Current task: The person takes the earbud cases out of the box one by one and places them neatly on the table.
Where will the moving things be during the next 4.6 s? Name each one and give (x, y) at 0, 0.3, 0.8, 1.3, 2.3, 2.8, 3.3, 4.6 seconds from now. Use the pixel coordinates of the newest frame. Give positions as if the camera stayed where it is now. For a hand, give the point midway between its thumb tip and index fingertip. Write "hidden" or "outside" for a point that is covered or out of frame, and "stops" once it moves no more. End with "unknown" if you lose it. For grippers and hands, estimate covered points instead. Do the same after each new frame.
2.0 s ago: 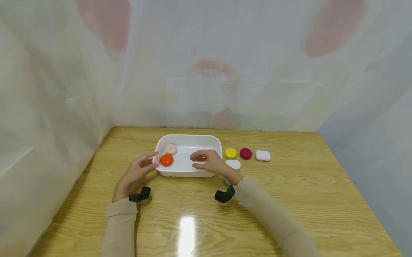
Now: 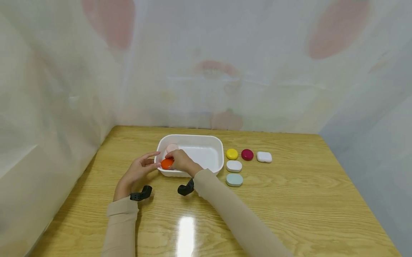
orange round earbud case: (167, 164) (169, 160) (184, 158) (208, 160) (245, 160) (249, 167) stops
right hand: (164, 165) (166, 161) (180, 158) (205, 160) (245, 161) (249, 167) (249, 169) (218, 162)

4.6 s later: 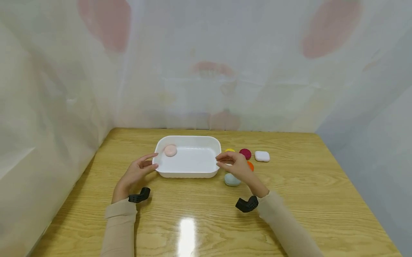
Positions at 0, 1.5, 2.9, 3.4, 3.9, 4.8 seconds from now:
pale pink round earbud case: (170, 151) (171, 151) (167, 156) (169, 157) (173, 154) (208, 159)
right hand: (216, 162) (169, 151) (165, 157) (165, 157) (170, 156) (206, 161)

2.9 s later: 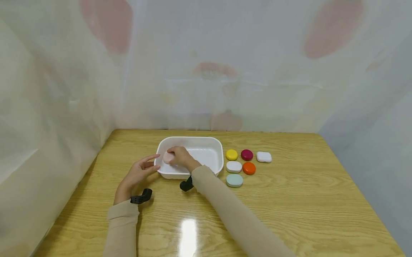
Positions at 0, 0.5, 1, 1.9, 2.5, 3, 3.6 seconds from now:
pale pink round earbud case: (169, 157) (170, 158) (175, 155) (209, 160) (232, 162) (251, 162) (264, 166)
right hand: (166, 157) (166, 158) (172, 156) (208, 161) (231, 162) (250, 163) (264, 167)

